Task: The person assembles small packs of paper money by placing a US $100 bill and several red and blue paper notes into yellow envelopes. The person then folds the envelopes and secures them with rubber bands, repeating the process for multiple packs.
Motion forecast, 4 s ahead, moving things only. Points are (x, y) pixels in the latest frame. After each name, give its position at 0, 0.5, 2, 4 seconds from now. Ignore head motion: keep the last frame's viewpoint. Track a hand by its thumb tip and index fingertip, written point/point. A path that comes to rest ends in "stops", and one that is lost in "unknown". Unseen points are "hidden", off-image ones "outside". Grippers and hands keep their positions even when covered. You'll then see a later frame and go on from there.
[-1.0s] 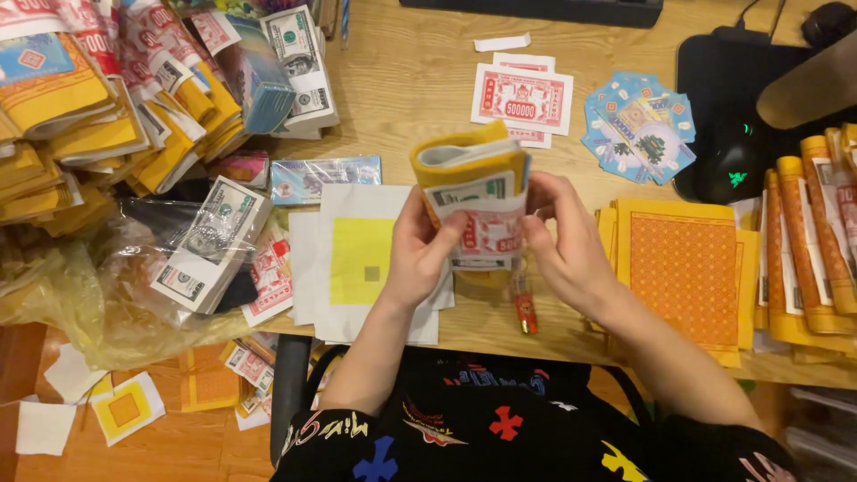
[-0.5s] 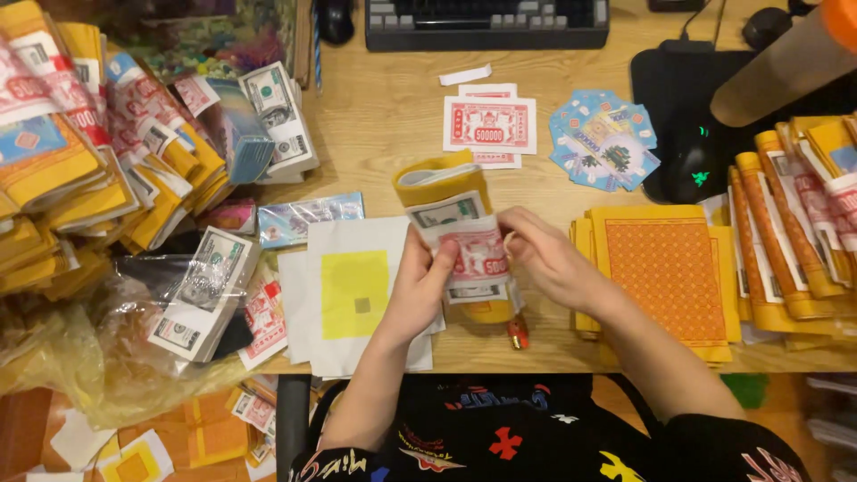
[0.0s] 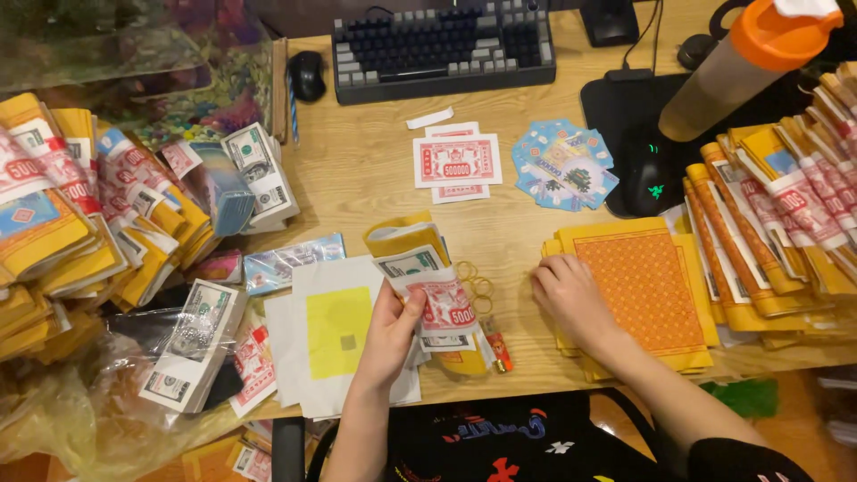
folded yellow pack of paper money: (431, 295) (461, 313) (448, 257) (324, 377)
left hand: (415, 292)/(411, 259) (448, 308)/(451, 286) (451, 284)/(464, 297) (224, 445)/(244, 415)
right hand: (534, 283)/(533, 277) (487, 300)/(478, 305) (482, 263)/(479, 252) (381, 327)/(366, 315)

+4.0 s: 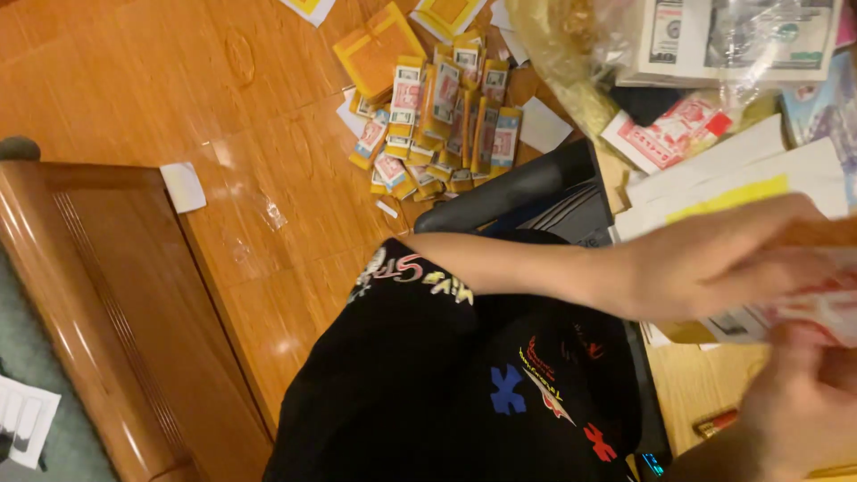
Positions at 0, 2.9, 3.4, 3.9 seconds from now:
banded stack of $100 bills: (737, 37) (760, 45) (775, 37) outside
left hand: (806, 272)/(812, 263) (734, 87)/(775, 35) (778, 97)/(820, 7) outside
right hand: (795, 324)/(811, 301) outside outside outside

